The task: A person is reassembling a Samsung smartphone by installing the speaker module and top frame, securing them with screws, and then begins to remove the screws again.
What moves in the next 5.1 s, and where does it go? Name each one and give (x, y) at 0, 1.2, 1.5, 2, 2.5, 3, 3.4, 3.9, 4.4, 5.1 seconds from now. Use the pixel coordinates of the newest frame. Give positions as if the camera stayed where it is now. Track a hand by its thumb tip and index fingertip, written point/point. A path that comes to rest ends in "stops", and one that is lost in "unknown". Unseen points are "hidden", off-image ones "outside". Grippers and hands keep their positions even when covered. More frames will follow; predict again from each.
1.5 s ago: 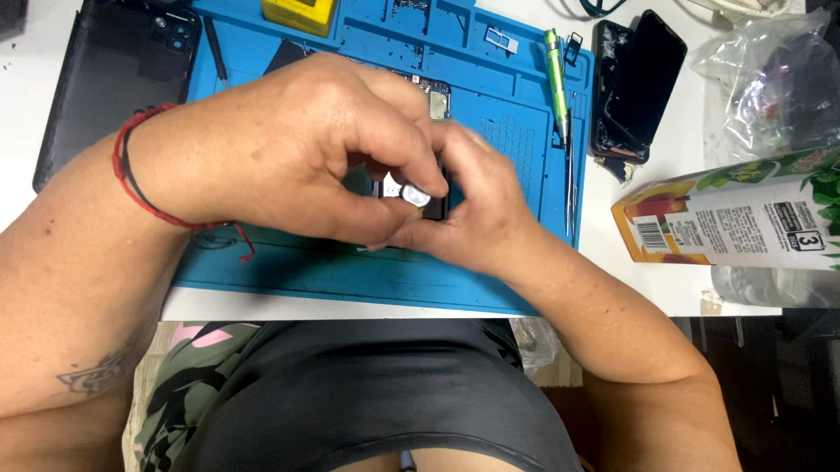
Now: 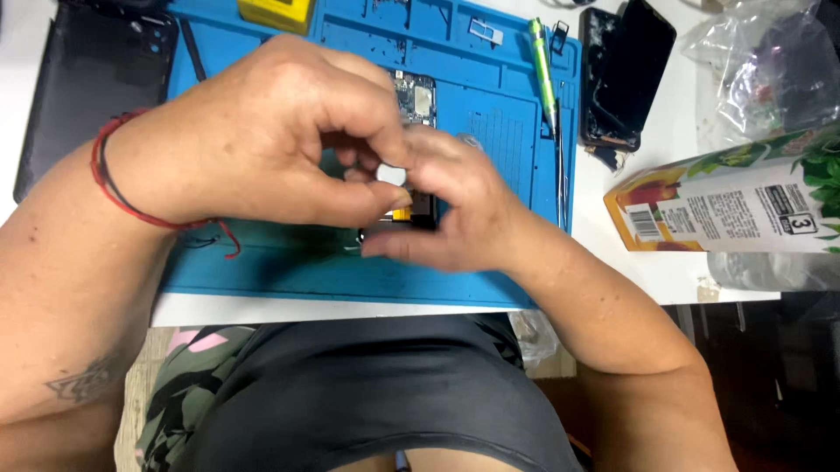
silver precision screwdriver: (391, 181) (480, 129) (495, 140) (499, 143) stops
silvery pry pick: hidden hidden (463, 152) (463, 152) (463, 151) (456, 159) (442, 214) (425, 223) (428, 222) (424, 214)
left hand: (394, 192)/(394, 179) (380, 252)/(387, 211) (399, 244)/(395, 214) (408, 232)/(400, 236) (409, 236)/(413, 222) (412, 242)/(416, 225) (399, 243)/(409, 225) (391, 240)/(383, 210) (391, 231)/(382, 200) (394, 225)/(388, 207)
right hand: (362, 250)/(368, 190) (468, 137)/(484, 128) (468, 138)/(506, 128) (462, 165)/(481, 125) (472, 161)/(473, 141) (461, 169)/(459, 149) (451, 212)/(453, 199) (435, 223)/(442, 213) (440, 222)/(448, 218) (436, 211)/(429, 206)

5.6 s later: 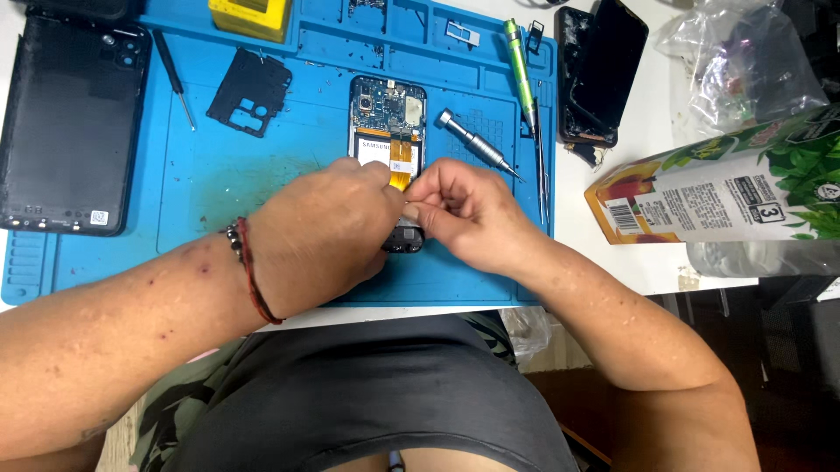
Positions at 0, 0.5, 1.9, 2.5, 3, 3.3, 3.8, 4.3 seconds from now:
silver precision screwdriver: (478, 143) (478, 143) (483, 152) (402, 204) (398, 208) (392, 213) (378, 191) (384, 212)
silvery pry pick: (406, 212) (407, 208) (443, 194) hidden hidden hidden hidden hidden
left hand: (375, 243)/(379, 222) (381, 257)/(365, 220) (335, 217)/(341, 214) (340, 219)/(357, 202) (344, 218)/(357, 202) (346, 213)/(356, 200) (390, 218)/(418, 192) (394, 231)/(417, 221)
right hand: (406, 210)/(412, 207) (411, 204)/(425, 199) (482, 162)/(484, 138) (392, 216)/(394, 190) (383, 222)/(390, 196) (377, 228)/(379, 202) (375, 223)/(379, 228) (368, 234)/(365, 204)

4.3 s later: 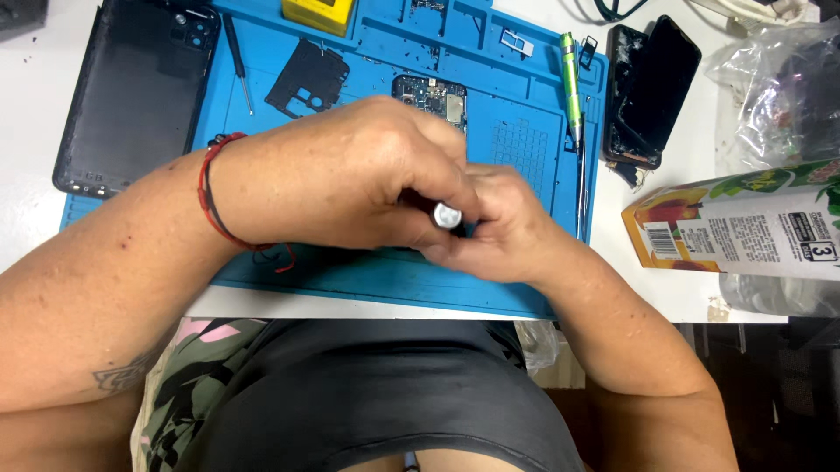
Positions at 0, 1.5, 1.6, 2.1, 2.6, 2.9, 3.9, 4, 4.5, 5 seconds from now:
opened Samsung smartphone: (429, 163) (429, 163) (429, 163) (429, 163) (429, 163) (429, 163) (434, 170) (434, 169) (452, 175) (433, 186)
silver precision screwdriver: (444, 218) (457, 220) (458, 213) (453, 212) (420, 157) (352, 155) hidden hidden hidden hidden
black speaker module: (423, 240) (423, 240) (423, 240) (423, 240) (423, 240) (423, 240) (437, 243) (435, 243) (464, 241) (492, 222)
left hand: (448, 236)/(473, 229) (436, 235)/(443, 229) (438, 234)/(427, 208) (441, 237)/(415, 204) (448, 167)/(396, 153) (372, 176)/(344, 149) (390, 258)/(462, 188) (394, 255)/(474, 184) (417, 257)/(498, 152) (444, 254)/(450, 154)
right hand: (414, 236)/(415, 206) (410, 252)/(432, 224) (410, 262)/(431, 213) (405, 265)/(424, 211) (425, 253)/(430, 196) (429, 258)/(434, 233) (458, 259)/(449, 233) (466, 250)/(452, 243) (497, 254)/(487, 219) (522, 223)/(500, 198)

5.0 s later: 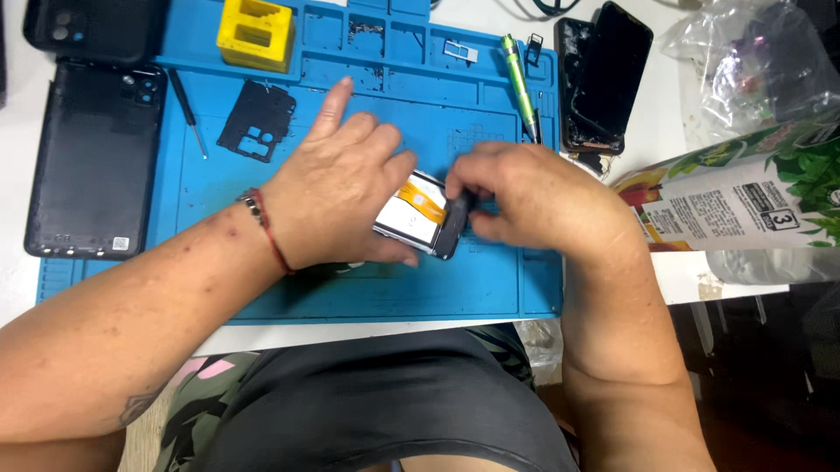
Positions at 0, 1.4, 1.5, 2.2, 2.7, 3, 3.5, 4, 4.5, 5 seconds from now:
opened Samsung smartphone: (391, 199) (376, 197) (375, 198) (378, 197) (381, 197) (380, 198) (368, 207) stops
black speaker module: (453, 227) (447, 199) (447, 199) (462, 208) (474, 199) (460, 173) (425, 152) (419, 141) (415, 121) (408, 124)
left hand: (411, 264)/(402, 166) (408, 253)/(378, 179) (409, 254)/(377, 179) (409, 253)/(377, 176) (403, 251)/(371, 173) (403, 252)/(370, 173) (401, 200)/(409, 166) (401, 167)/(395, 162) (336, 103)/(345, 94) (335, 98)/(351, 95)
right hand: (482, 224)/(457, 203) (428, 174)/(423, 162) (432, 175)/(424, 162) (440, 180)/(449, 165) (460, 204)/(450, 167) (456, 170)/(461, 159) (435, 160)/(438, 136) (429, 153)/(441, 127) (428, 139)/(443, 123) (424, 141)/(435, 129)

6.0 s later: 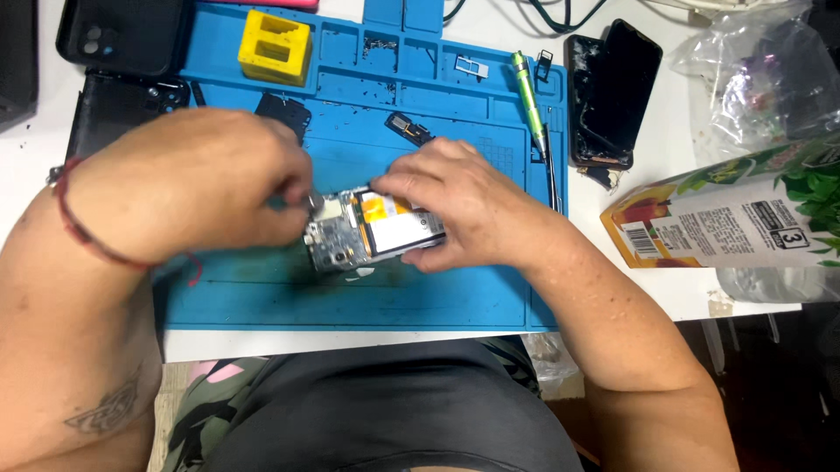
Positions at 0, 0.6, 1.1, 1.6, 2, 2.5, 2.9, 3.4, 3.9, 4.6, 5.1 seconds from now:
opened Samsung smartphone: (383, 226) (388, 247) (383, 227) stops
silver precision screwdriver: (291, 218) hidden hidden hidden hidden hidden hidden (228, 221) (228, 221) hidden hidden
left hand: (294, 215)/(285, 215) (318, 243)/(312, 235) (326, 256)/(317, 261) (352, 244)/(322, 246) (357, 236)/(331, 231) (362, 232)/(344, 224) (363, 229)/(353, 217) (320, 101)/(329, 40) (426, 225)/(397, 119) (380, 220)/(355, 73) (316, 164)/(366, 97)
right hand: (411, 256)/(374, 187) (450, 243)/(389, 203) (431, 190)/(425, 179) (525, 379)/(497, 372) (512, 402)/(495, 373) (533, 391)/(487, 369) (521, 464)/(425, 405) (585, 308)/(534, 235) (581, 154)/(525, 46) (422, 206)/(456, 108) (437, 153)/(432, 135)

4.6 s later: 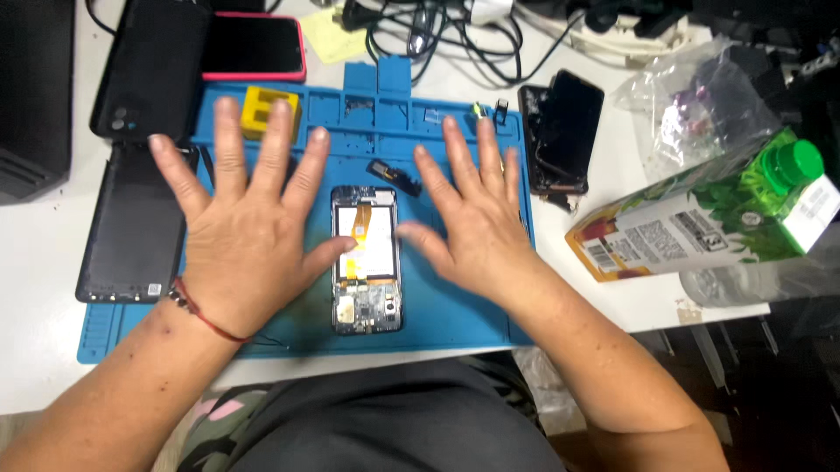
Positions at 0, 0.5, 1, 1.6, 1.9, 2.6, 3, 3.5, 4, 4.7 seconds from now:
black speaker module: (394, 177) (390, 177) (370, 161) (367, 179) (361, 185) stops
left hand: (358, 245)/(328, 127) (303, 202)/(342, 144) (353, 187)/(354, 178) (354, 181)/(366, 155) (330, 179)/(347, 164) (335, 191)/(347, 179) (338, 189)/(347, 178) (340, 191)/(347, 182) (340, 193)/(347, 183) (337, 187)/(343, 184)
right hand: (396, 231)/(417, 147) (409, 185)/(403, 170) (390, 174)/(384, 169) (383, 181)/(383, 168) (384, 183)/(386, 174) (376, 185)/(376, 174) (374, 187)/(375, 175) (373, 187)/(375, 177) (385, 185)/(377, 180) (390, 191)/(375, 186)

